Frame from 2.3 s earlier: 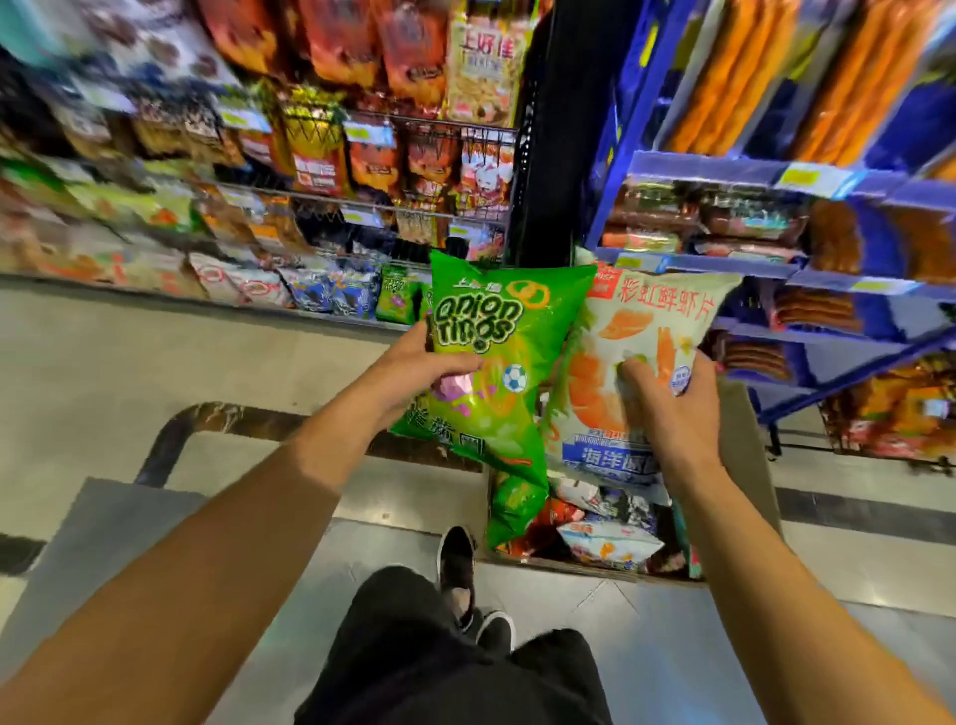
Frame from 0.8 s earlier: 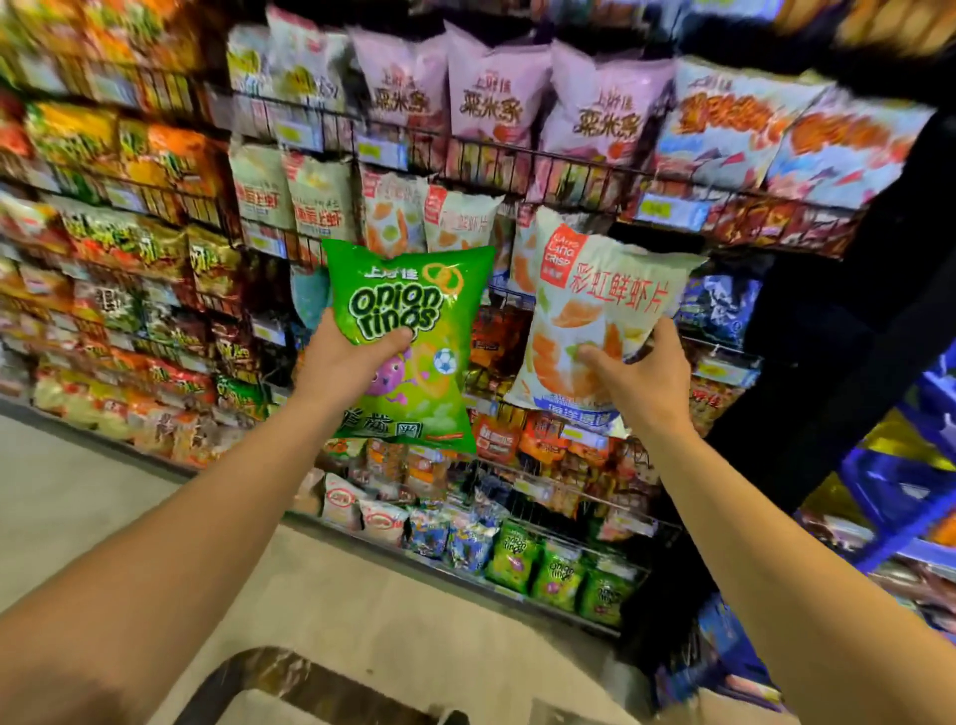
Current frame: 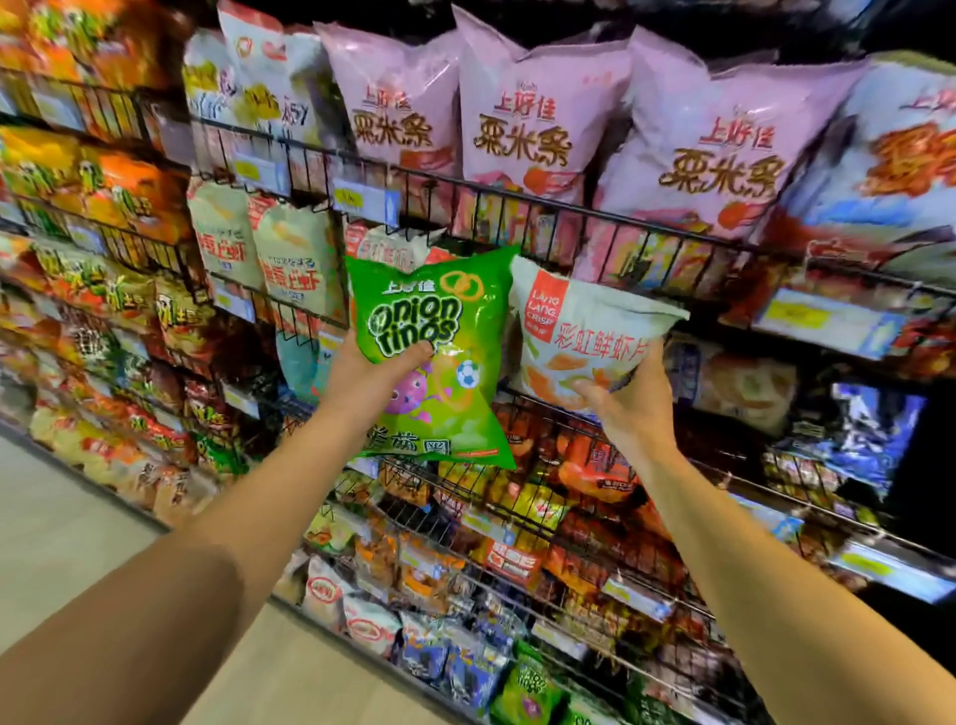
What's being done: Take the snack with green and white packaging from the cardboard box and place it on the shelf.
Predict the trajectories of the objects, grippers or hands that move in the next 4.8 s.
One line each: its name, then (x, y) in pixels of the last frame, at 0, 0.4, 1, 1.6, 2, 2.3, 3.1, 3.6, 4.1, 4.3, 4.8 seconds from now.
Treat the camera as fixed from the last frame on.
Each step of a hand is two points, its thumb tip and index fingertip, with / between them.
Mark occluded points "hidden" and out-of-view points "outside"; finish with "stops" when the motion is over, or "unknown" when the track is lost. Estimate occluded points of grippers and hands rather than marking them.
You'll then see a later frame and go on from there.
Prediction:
green onion rings bag: (433, 356) (444, 348) (447, 351) (597, 420) (793, 442) (885, 415) (732, 388) (732, 382) (733, 407) (733, 407) hidden
white shrimp crisps bag: (587, 347) (576, 354) (567, 343) (609, 355) (609, 355) (609, 355) (609, 355) (609, 355) (609, 355) (609, 355) hidden
left hand: (433, 345)/(401, 323) (439, 344)/(418, 321) (442, 351)/(413, 320) (582, 438)/(541, 375) (761, 491)/(705, 398) (699, 483)/(679, 416) (662, 502)/(667, 434) (653, 515)/(664, 441) (721, 684)/(726, 596) outside unknown
right hand: (575, 383)/(617, 335) (566, 395)/(603, 356) (562, 328)/(588, 353) (701, 380)/(647, 390) (805, 458)/(840, 435) (889, 453)/outside (751, 378)/(759, 391) (690, 434)/(706, 416) outside/(810, 714) outside unknown

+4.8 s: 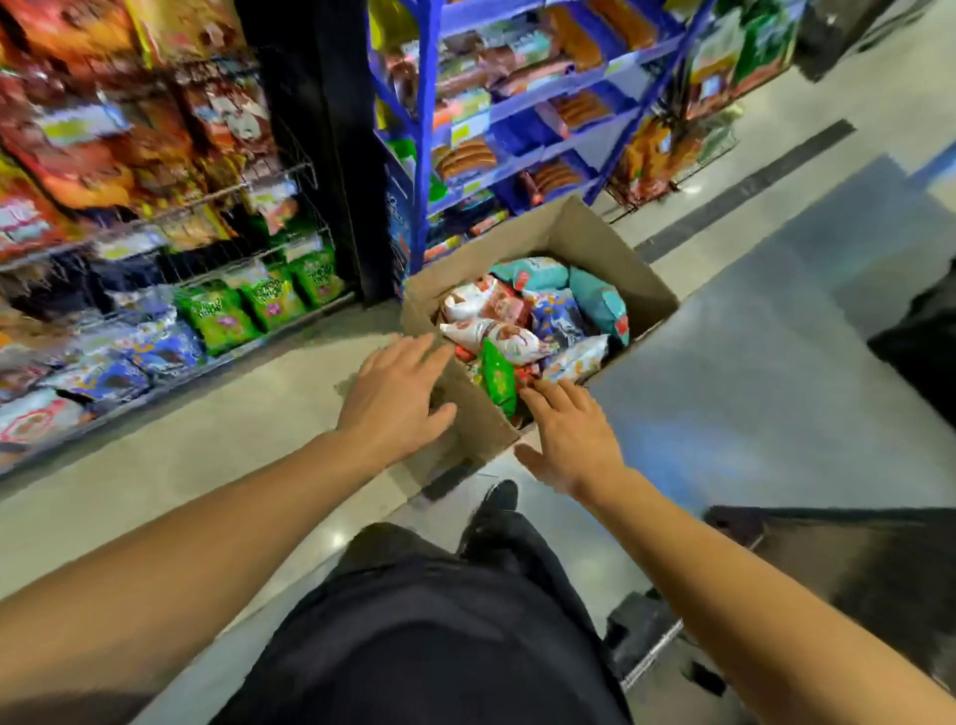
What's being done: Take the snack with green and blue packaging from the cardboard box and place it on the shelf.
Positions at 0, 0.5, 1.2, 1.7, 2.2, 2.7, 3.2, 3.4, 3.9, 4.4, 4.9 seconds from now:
green onion rings bag: (499, 377) (499, 377) (499, 377) (524, 340) (539, 338) (508, 341) (495, 306) (502, 316) (503, 326) (489, 287) (341, 233)
blue and white fish snack bag: (575, 359) (575, 359) (575, 359) (575, 359) (570, 362) (565, 365) (582, 318) (559, 321) (555, 329) (572, 274) (494, 158)
left hand: (456, 399)/(449, 338) (535, 375)/(513, 350) (470, 386)/(456, 358) (509, 349)/(482, 329) (529, 318)/(528, 325) (502, 328)/(487, 330) (494, 299)/(472, 298) (500, 308)/(481, 308) (506, 312)/(480, 320) (489, 274)/(470, 290) (348, 241)/(324, 236)
right hand: (509, 441)/(523, 387) (584, 387)/(583, 344) (497, 413)/(478, 370) (555, 344)/(537, 319) (573, 316)/(565, 301) (590, 360)/(577, 344) (608, 310)/(601, 297) (579, 298)/(592, 286) (559, 331)/(563, 334) (571, 280)/(578, 277) (495, 169)/(502, 159)

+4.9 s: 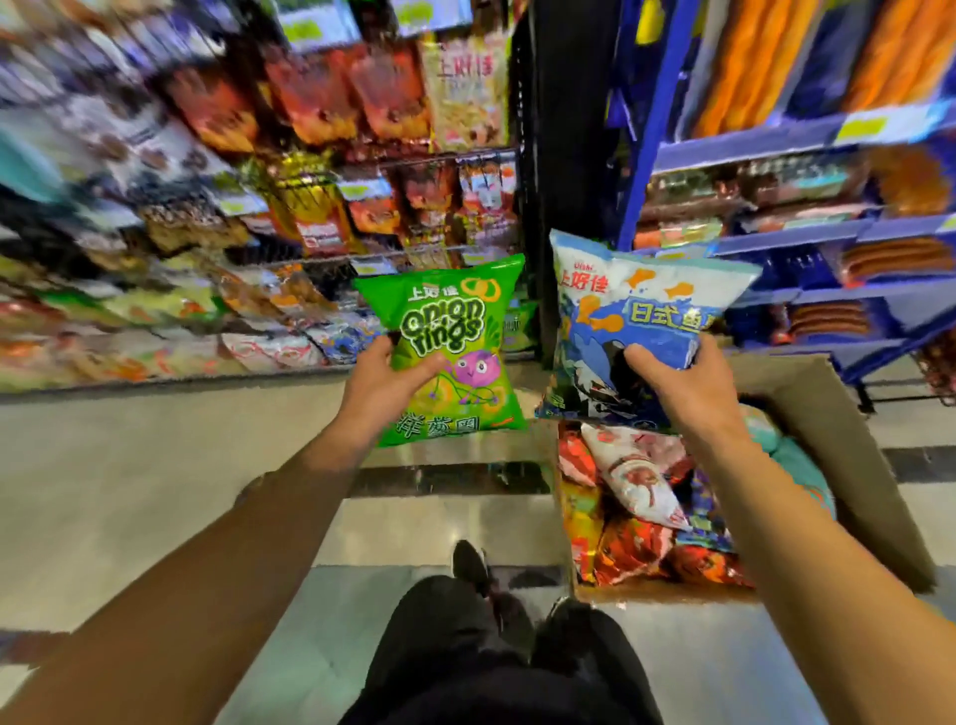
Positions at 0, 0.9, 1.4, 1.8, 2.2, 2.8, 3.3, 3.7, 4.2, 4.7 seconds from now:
green onion rings bag: (445, 351) (221, 45) outside outside outside outside outside outside outside outside
blue and white fish snack bag: (635, 332) outside outside outside outside outside outside outside outside outside
left hand: (444, 362)/(428, 349) (80, 7)/(76, 2) outside outside outside outside outside outside outside outside
right hand: (628, 345)/(654, 332) outside outside outside outside outside outside outside outside outside

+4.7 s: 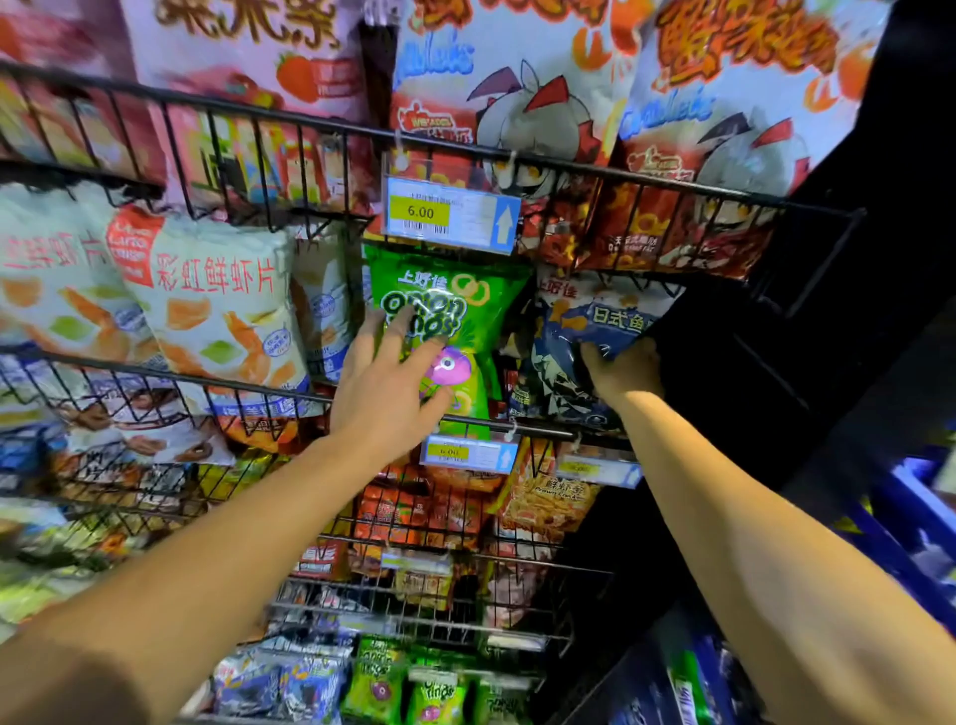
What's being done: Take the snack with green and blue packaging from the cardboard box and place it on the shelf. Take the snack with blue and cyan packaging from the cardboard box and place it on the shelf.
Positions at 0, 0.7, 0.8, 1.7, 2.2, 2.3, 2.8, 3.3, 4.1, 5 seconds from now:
left hand: (443, 388)/(438, 340) (448, 392)/(433, 340) (446, 397)/(433, 339) outside outside outside outside outside outside outside
right hand: (585, 341)/(644, 345) (551, 405)/(573, 396) (557, 417)/(581, 391) outside outside outside outside outside outside outside

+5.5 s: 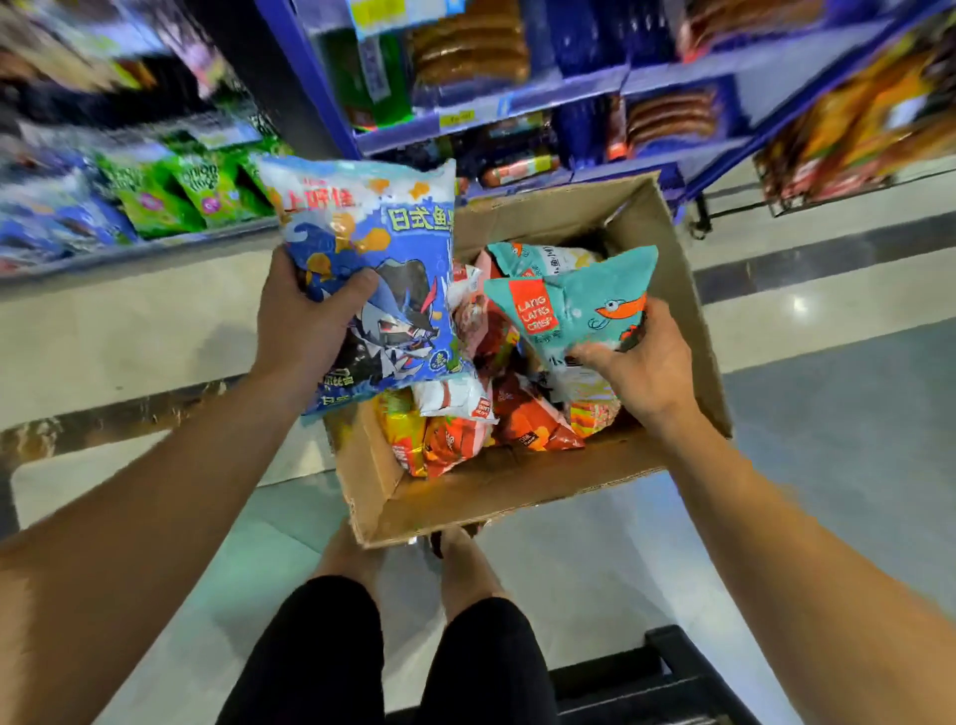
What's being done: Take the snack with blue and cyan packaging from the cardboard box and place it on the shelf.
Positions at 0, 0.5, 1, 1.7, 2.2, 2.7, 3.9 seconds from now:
blue and white fish snack bag: (376, 280) outside hidden hidden hidden hidden hidden
teal Lang Lang Crisp bag: (575, 317) (667, 101) hidden hidden hidden hidden hidden
left hand: (367, 275)/(336, 251) outside unknown
right hand: (570, 351)/(613, 307) outside unknown

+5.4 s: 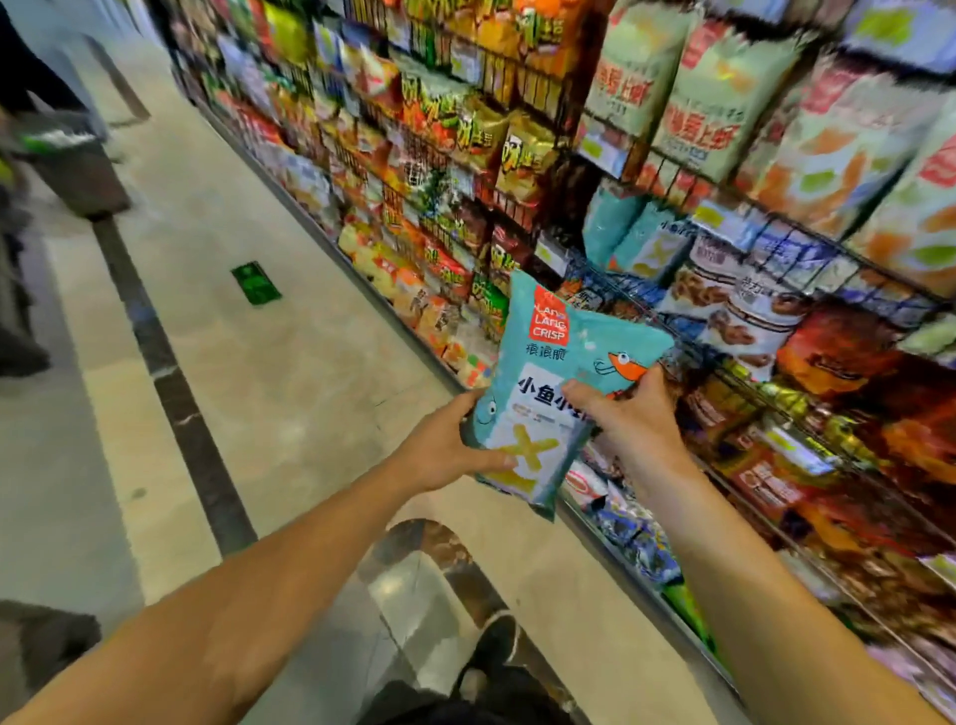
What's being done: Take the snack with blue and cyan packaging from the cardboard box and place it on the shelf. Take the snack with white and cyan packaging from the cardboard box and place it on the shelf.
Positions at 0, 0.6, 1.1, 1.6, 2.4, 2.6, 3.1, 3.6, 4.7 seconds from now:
teal Lang Lang Crisp bag: (553, 392) (586, 185) (566, 137) (551, 141) (570, 171) (578, 182) (582, 189) (579, 188) (579, 211)
left hand: (517, 464)/(498, 400) (491, 277)/(488, 237) (506, 236)/(520, 205) (517, 238)/(536, 206) (514, 248)/(535, 209) (513, 248)/(535, 209) (512, 250)/(534, 208) (511, 253)/(534, 209) (587, 458)/(638, 437)
right hand: (562, 384)/(604, 357) (585, 216)/(640, 195) (570, 189)/(620, 166) (553, 201)/(598, 185) (585, 214)/(591, 217) (589, 207)/(625, 222) (575, 220)/(623, 236) (566, 224)/(613, 241) (572, 514)/(649, 518)

